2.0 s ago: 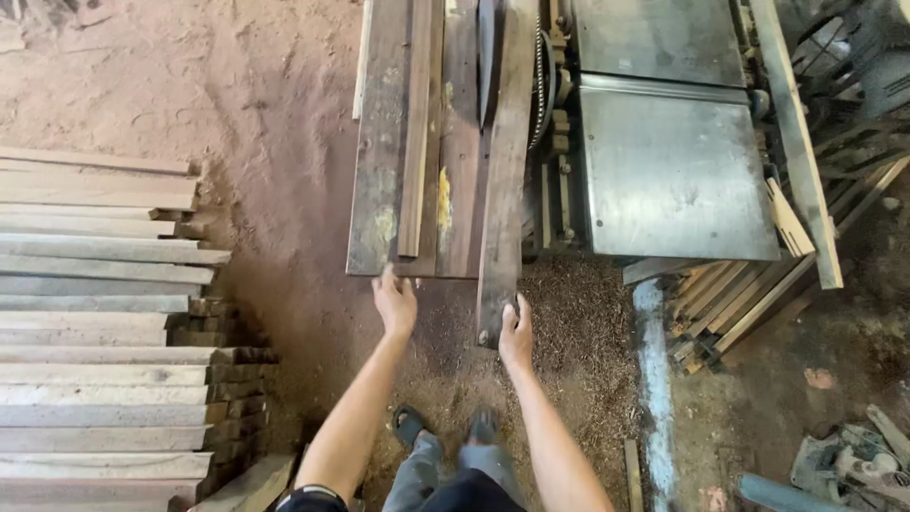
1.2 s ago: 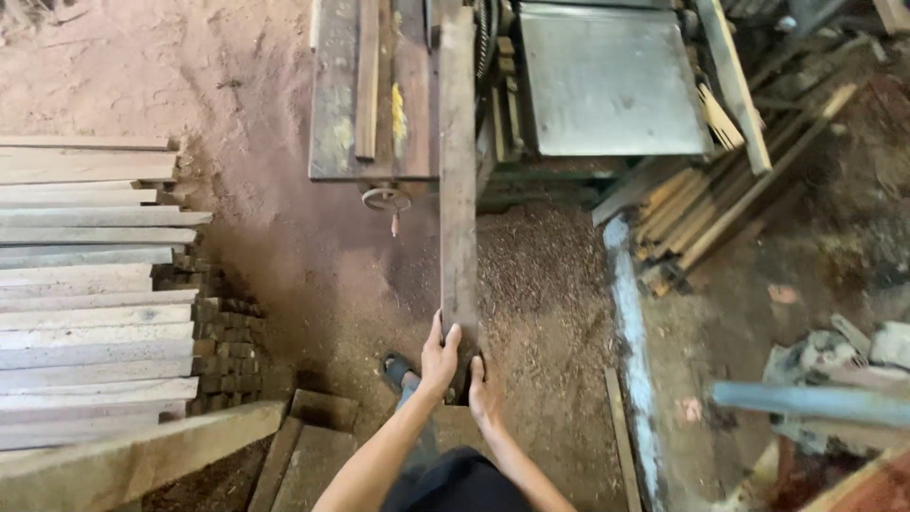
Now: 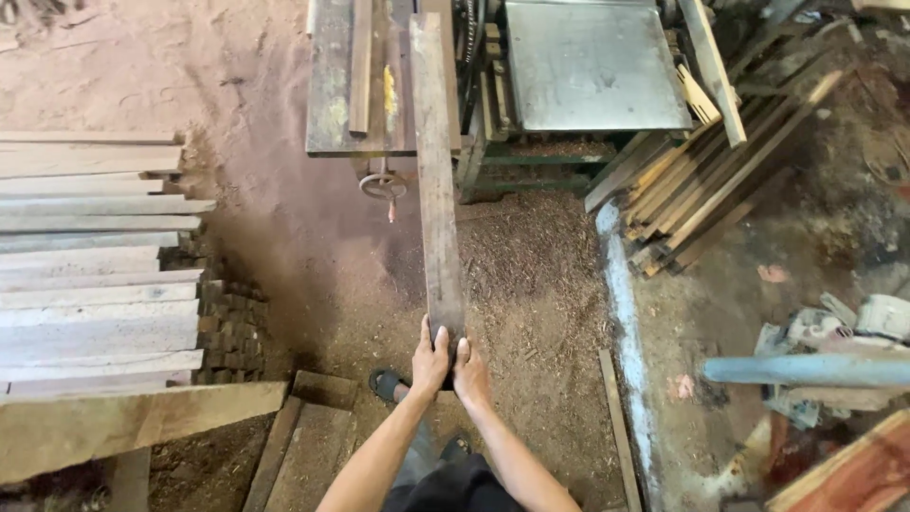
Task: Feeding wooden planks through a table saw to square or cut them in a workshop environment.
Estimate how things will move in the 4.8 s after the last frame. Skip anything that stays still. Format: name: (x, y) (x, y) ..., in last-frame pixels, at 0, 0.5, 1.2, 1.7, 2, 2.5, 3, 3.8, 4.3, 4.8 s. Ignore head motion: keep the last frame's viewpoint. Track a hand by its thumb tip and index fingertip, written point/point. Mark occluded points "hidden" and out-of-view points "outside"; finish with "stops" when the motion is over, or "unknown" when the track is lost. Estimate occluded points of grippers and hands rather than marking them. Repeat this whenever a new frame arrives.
long weathered wooden plank: (437, 192) (433, 182) (434, 168) (431, 161) (433, 158) (434, 151) (434, 145) (433, 141) (432, 137) (431, 132)
left hand: (445, 330)/(425, 313) (439, 319)/(420, 303) (439, 306)/(420, 292) (437, 296)/(419, 282) (436, 289)/(419, 276) (435, 279)/(417, 268) (435, 273)/(416, 262) (431, 264)/(414, 253) (431, 256)/(414, 245) (429, 248)/(411, 238)
right hand: (465, 339)/(465, 334) (459, 328)/(459, 320) (459, 313)/(454, 307) (459, 303)/(459, 292) (456, 297)/(459, 285) (457, 285)/(460, 272) (454, 281)/(458, 269) (455, 272)/(458, 261) (451, 265)/(454, 254) (452, 255)/(455, 247)

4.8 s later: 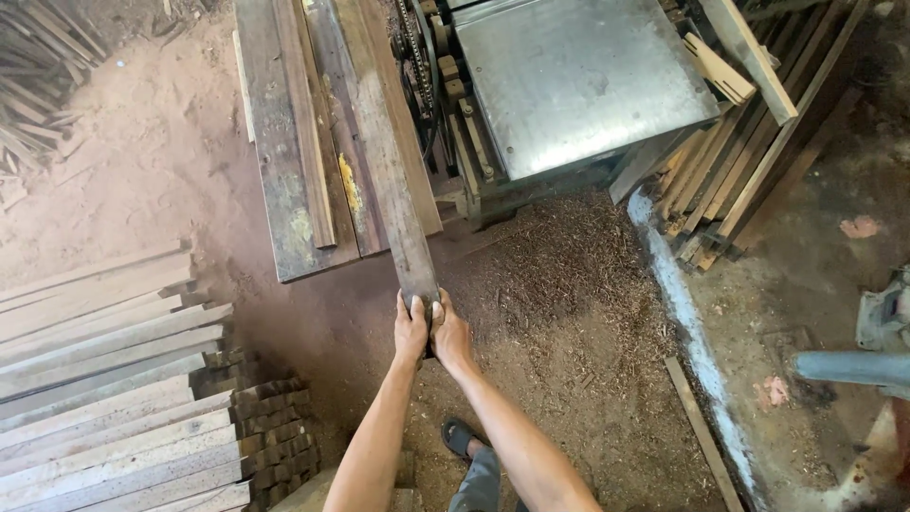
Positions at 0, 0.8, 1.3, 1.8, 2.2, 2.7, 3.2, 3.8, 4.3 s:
long weathered wooden plank: (388, 174) (384, 162) (377, 157) (379, 157) (384, 179) (403, 260) (422, 312) (411, 292) (410, 276)
left hand: (417, 299)/(399, 288) (435, 246)/(377, 230) (427, 242)/(375, 223) (427, 243)/(374, 226) (440, 277)/(383, 259) (473, 379)/(409, 357) (491, 440)/(428, 415) (479, 405)/(417, 379) (476, 390)/(416, 366)
right hand: (442, 305)/(445, 289) (430, 290)/(434, 273) (428, 283)/(433, 265) (429, 283)/(435, 267) (440, 322)/(442, 303) (473, 431)/(470, 403) (495, 487)/(492, 456) (482, 453)/(479, 426) (480, 438)/(478, 410)

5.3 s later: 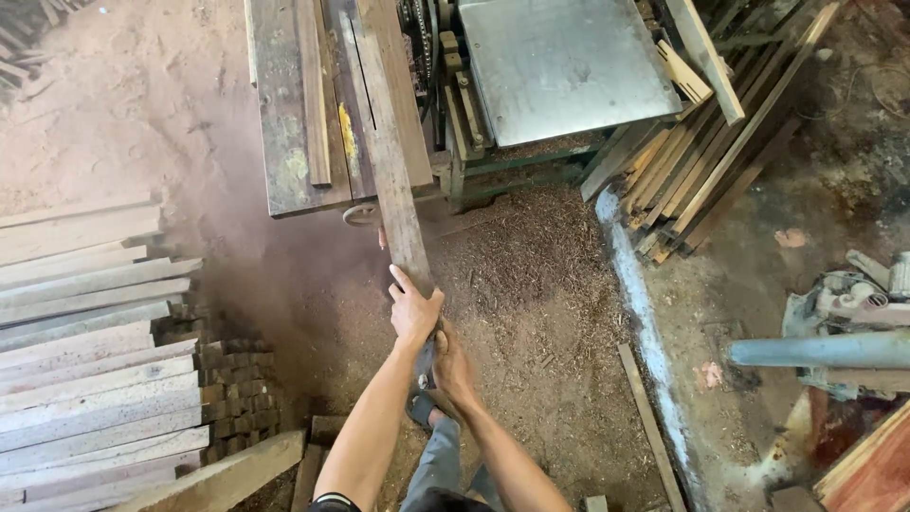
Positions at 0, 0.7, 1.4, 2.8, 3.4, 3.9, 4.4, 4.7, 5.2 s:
long weathered wooden plank: (392, 182) (390, 168) (390, 162) (392, 165) (389, 166) (386, 159) (387, 153) (385, 150) (385, 146)
left hand: (441, 292)/(388, 266) (436, 278)/(384, 253) (434, 268)/(382, 243) (436, 265)/(385, 240) (431, 273)/(380, 248) (429, 261)/(382, 237) (428, 254)/(381, 229) (427, 251)/(380, 226) (427, 245)/(378, 220)
right hand: (439, 332)/(439, 315) (435, 314)/(437, 301) (433, 305)/(435, 291) (435, 303)/(436, 290) (431, 310)/(431, 298) (429, 297)/(429, 284) (427, 290)/(431, 277) (427, 284)/(428, 273) (425, 276)/(427, 266)

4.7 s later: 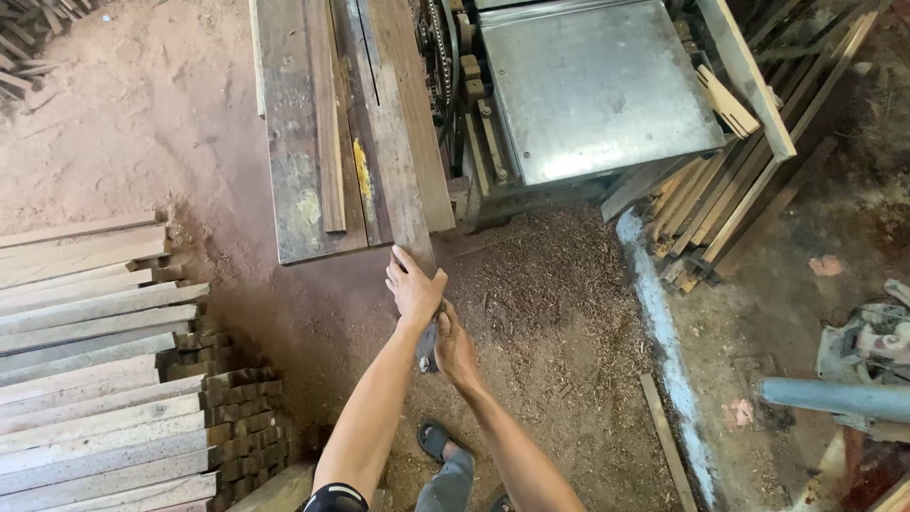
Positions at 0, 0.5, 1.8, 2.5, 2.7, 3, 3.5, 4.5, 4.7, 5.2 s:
long weathered wooden plank: (397, 168) (396, 164) (394, 139) (392, 135) (393, 136) (394, 134) (393, 132) (399, 183) (405, 248) (475, 344)
left hand: (442, 273)/(392, 248) (441, 267)/(390, 241) (436, 251)/(386, 226) (435, 243)/(385, 219) (434, 240)/(383, 217) (434, 238)/(383, 214) (431, 234)/(381, 210) (432, 282)/(379, 254) (442, 342)/(384, 313) (500, 452)/(470, 407)
right hand: (443, 313)/(443, 298) (441, 305)/(442, 290) (436, 291)/(441, 279) (435, 284)/(441, 272) (435, 282)/(441, 271) (432, 279)/(440, 268) (431, 274)/(437, 262) (437, 328)/(443, 311) (445, 398)/(450, 375) outside

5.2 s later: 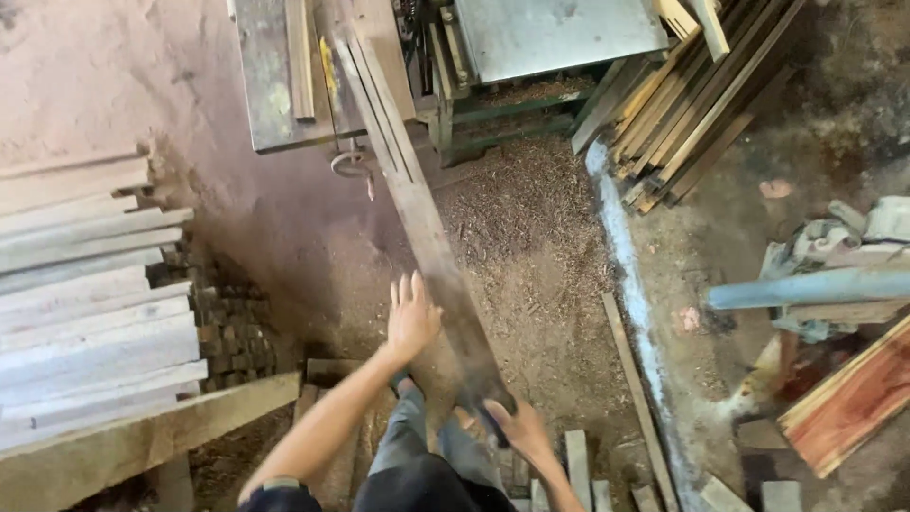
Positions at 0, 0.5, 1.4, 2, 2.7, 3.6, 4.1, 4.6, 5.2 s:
long weathered wooden plank: (421, 225) (613, 302) (426, 245) (403, 203) (399, 191) (390, 172) (389, 162) (387, 150) (391, 150)
left hand: (442, 313)/(415, 274) (526, 299)/(516, 255) (427, 246)/(426, 264) (419, 295)/(421, 289) (425, 284)/(400, 271) (435, 266)/(385, 257) (434, 255)/(388, 248) (412, 277)/(392, 264) (413, 270)/(393, 257)
right hand: (490, 402)/(495, 403) (801, 447)/(833, 404) unknown

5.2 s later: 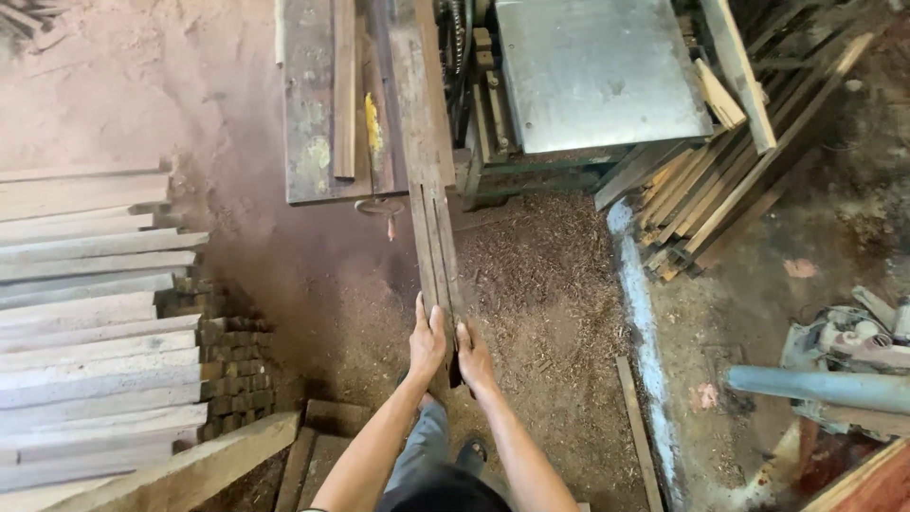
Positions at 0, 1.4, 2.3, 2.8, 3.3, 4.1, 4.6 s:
long weathered wooden plank: (427, 182) (419, 161) (418, 143) (417, 136) (415, 128) (415, 118) (413, 111)
left hand: (437, 311)/(417, 293) (429, 292)/(409, 275) (427, 272)/(409, 256) (426, 262)/(407, 248) (423, 251)/(405, 238) (423, 240)/(405, 228) (420, 235)/(402, 225)
right hand: (460, 328)/(464, 316) (454, 311)/(462, 300) (451, 288)/(458, 278) (449, 279)/(453, 270) (446, 268)/(453, 260) (445, 256)/(452, 251) (444, 250)/(450, 244)

